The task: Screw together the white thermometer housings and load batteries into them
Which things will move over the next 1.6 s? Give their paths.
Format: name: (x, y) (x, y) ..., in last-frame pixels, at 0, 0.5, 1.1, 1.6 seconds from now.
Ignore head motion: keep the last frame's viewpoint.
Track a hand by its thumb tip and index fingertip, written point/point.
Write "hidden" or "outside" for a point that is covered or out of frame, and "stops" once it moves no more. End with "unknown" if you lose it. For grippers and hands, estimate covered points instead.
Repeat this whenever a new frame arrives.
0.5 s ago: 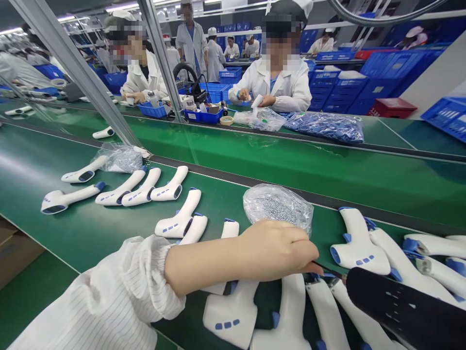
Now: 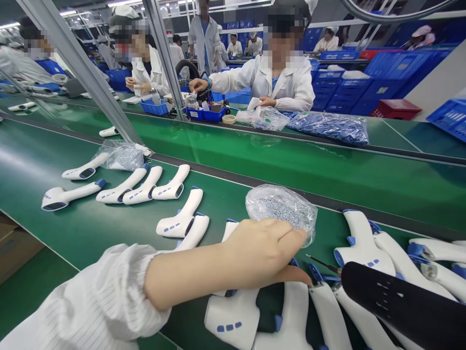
black electric screwdriver: hidden (214, 188) (185, 195) (177, 197)
white thermometer housing: (228, 243) (215, 257) (208, 253) (207, 249)
left hand: (310, 279)/(295, 240) (228, 286)/(232, 265) (226, 285)/(229, 263) (227, 285)/(228, 262)

